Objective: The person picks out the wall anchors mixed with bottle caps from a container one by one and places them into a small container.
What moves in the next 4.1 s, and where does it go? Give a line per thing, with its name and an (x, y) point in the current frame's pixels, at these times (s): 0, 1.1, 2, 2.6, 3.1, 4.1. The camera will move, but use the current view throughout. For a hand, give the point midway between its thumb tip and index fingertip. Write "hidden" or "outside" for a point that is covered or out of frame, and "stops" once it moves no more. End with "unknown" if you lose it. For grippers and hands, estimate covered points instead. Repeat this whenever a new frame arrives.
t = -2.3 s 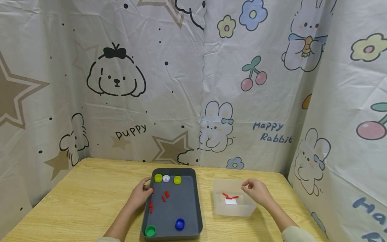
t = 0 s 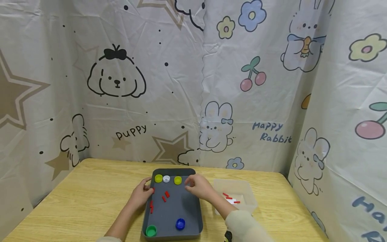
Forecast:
red wall anchor: (168, 194) (168, 194) (168, 193) (170, 192) (172, 193) (177, 189)
right hand: (185, 184) (171, 192) (168, 192) (170, 192) (172, 193) (177, 188)

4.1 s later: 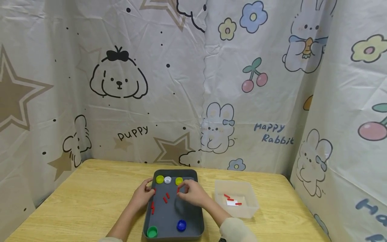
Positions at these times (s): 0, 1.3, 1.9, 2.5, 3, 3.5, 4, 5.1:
red wall anchor: (178, 190) (195, 184) (204, 182) (217, 181) (229, 181) (236, 182) (241, 183) (244, 185)
right hand: (178, 189) (194, 184) (203, 181) (215, 180) (227, 180) (234, 181) (239, 181) (242, 184)

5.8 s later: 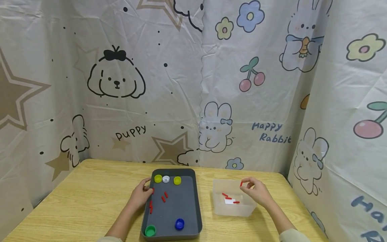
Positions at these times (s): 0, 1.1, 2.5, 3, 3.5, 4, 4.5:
red wall anchor: (241, 184) (236, 197) stops
right hand: (240, 183) (232, 179) (193, 181) (183, 183) (173, 187) (167, 191) (166, 193)

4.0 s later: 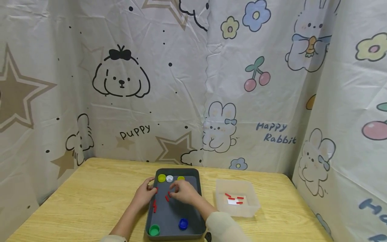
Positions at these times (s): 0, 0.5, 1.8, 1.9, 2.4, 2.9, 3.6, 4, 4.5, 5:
red wall anchor: (169, 194) (169, 194) (171, 191) (172, 191) (177, 188) (180, 187) (189, 184) (193, 183) (200, 183) (209, 180)
right hand: (171, 191) (170, 192) (171, 192) (172, 191) (177, 188) (179, 187) (188, 184) (192, 183) (199, 183) (207, 180)

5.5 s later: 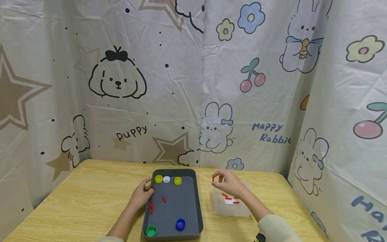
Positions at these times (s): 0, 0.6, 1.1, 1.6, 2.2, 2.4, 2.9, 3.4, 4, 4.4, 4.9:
red wall anchor: (213, 179) (220, 183) (225, 189) (225, 191) (223, 197) stops
right hand: (211, 179) (218, 182) (223, 188) (222, 191) (223, 188) (221, 185) (211, 182) (200, 183) (185, 187) (176, 192) (167, 197)

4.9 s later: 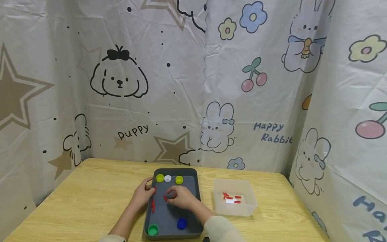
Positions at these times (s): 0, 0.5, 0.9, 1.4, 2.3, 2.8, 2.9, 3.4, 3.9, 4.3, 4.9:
red wall anchor: (165, 198) (165, 198) (166, 199) (166, 200) (176, 197) (181, 193) (183, 193) (189, 189) (200, 185) (208, 183) (221, 186)
right hand: (168, 196) (165, 197) (166, 198) (167, 199) (176, 196) (182, 193) (182, 192) (189, 188) (199, 184) (208, 183) (221, 185)

